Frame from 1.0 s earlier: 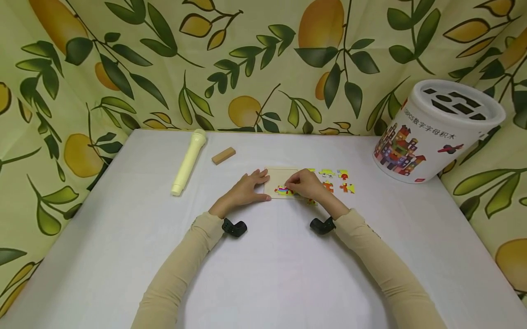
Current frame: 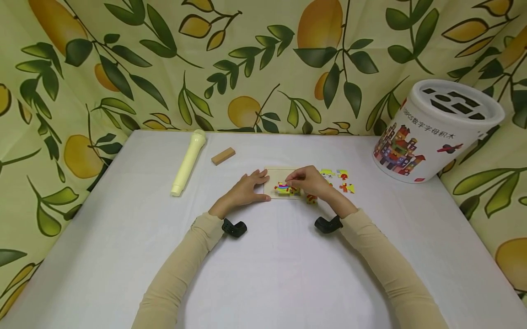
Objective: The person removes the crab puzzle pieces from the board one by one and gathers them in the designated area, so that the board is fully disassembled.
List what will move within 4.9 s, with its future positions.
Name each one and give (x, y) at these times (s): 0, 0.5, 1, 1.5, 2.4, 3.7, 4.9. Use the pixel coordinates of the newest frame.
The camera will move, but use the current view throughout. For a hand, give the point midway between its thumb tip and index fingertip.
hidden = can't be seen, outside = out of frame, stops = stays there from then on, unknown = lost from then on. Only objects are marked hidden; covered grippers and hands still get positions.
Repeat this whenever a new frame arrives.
crab puzzle piece with rainbow stripes: (282, 188) (307, 188) (330, 199) stops
yellow puzzle piece with red crab legs: (294, 191) (294, 191) (294, 191) (294, 191) (295, 190) (310, 186) (351, 205)
right hand: (289, 183) (314, 183) (338, 195) (340, 196) (298, 184) (317, 180) (359, 195)

